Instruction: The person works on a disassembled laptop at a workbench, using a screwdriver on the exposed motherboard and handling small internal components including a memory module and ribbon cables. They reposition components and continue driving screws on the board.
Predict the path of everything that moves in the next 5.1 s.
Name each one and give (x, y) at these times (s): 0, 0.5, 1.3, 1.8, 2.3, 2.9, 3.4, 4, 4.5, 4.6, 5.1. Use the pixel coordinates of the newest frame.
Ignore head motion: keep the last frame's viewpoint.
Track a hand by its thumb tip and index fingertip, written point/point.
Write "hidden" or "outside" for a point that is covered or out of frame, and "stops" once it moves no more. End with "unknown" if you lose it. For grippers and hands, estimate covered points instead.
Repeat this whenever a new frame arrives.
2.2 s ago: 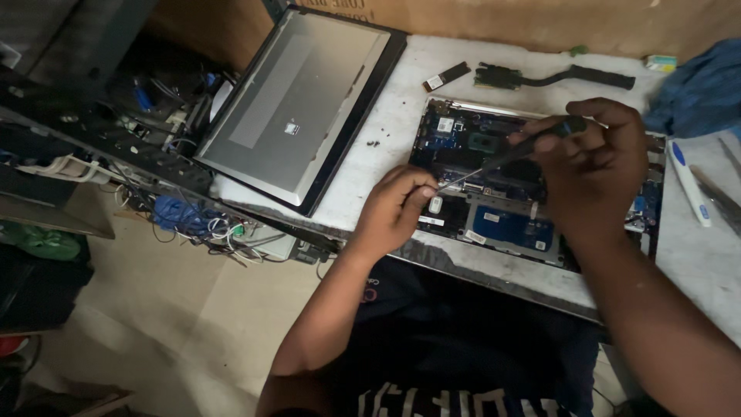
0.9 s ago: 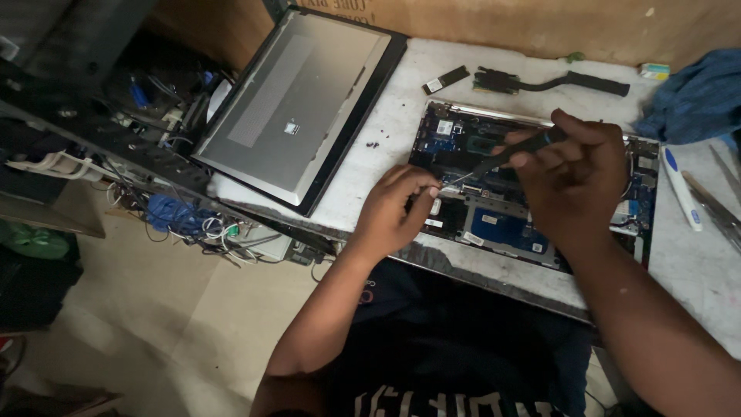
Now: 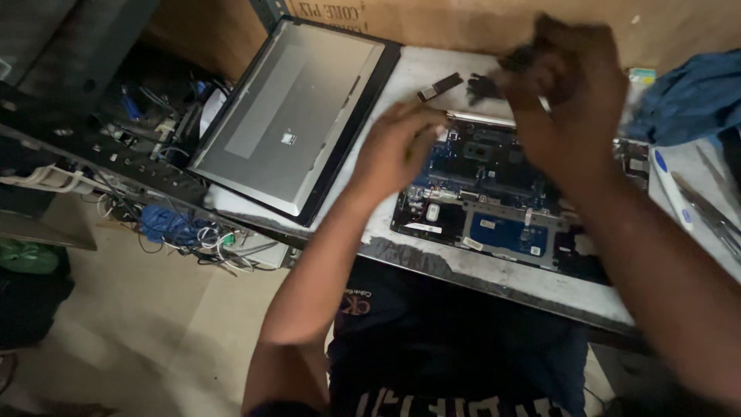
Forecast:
black-handled precision screwdriver: (509, 65) (453, 42) (462, 40) (470, 38) (511, 53) (544, 95) (540, 101) (523, 107) stops
left hand: (432, 133)/(440, 124) (431, 97)/(436, 95) (436, 115)/(437, 75) (433, 116)/(433, 78) (453, 107)/(444, 95) (454, 124)/(459, 110) (446, 144)/(451, 131) stops
right hand: (506, 81)/(538, 31) (435, 39)/(446, 12) (455, 15)/outside (470, 22)/outside (522, 59)/(541, 28) (564, 104)/(597, 77) (562, 98)/(602, 70) (539, 92)/(585, 52) (543, 95)/(585, 59) stops

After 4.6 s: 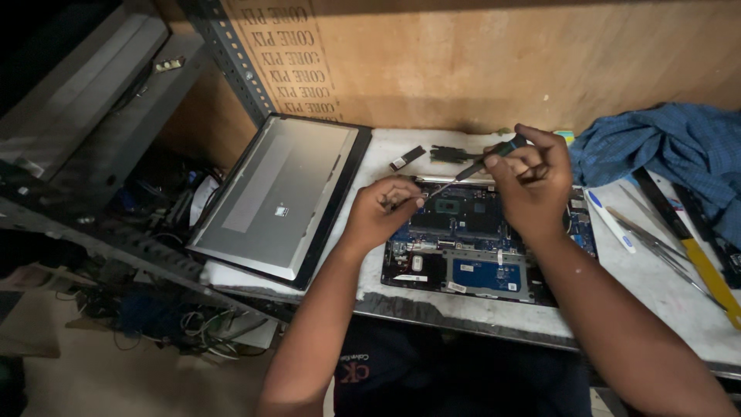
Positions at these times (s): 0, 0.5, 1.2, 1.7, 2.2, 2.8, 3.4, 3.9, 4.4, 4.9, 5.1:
black-handled precision screwdriver: (477, 166) (478, 165) (467, 169) (459, 147) (447, 142) (436, 138) (432, 138) (428, 138) (422, 141) stops
left hand: (418, 204)/(417, 194) (420, 203)/(419, 195) (415, 196)/(415, 190) (414, 188)/(415, 181) (414, 186)/(414, 176) (406, 182)/(412, 172) (406, 194)/(402, 188) (408, 198)/(404, 194) stops
right hand: (492, 158)/(518, 128) (492, 156)/(519, 127) (476, 168)/(508, 135) (461, 147)/(488, 115) (450, 138)/(471, 101) (434, 138)/(456, 102) (432, 132)/(450, 95) (425, 130)/(441, 95) (416, 133)/(433, 96) stops

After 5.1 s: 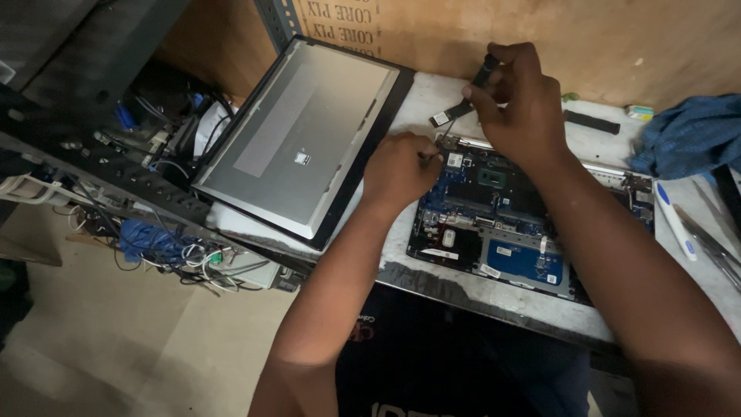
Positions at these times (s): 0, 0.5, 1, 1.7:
black-handled precision screwdriver: (469, 96) (467, 97) (465, 100) (453, 106)
right hand: (464, 85)/(494, 44) (464, 87)/(492, 46) (457, 91)/(486, 55) (444, 88)/(448, 62)

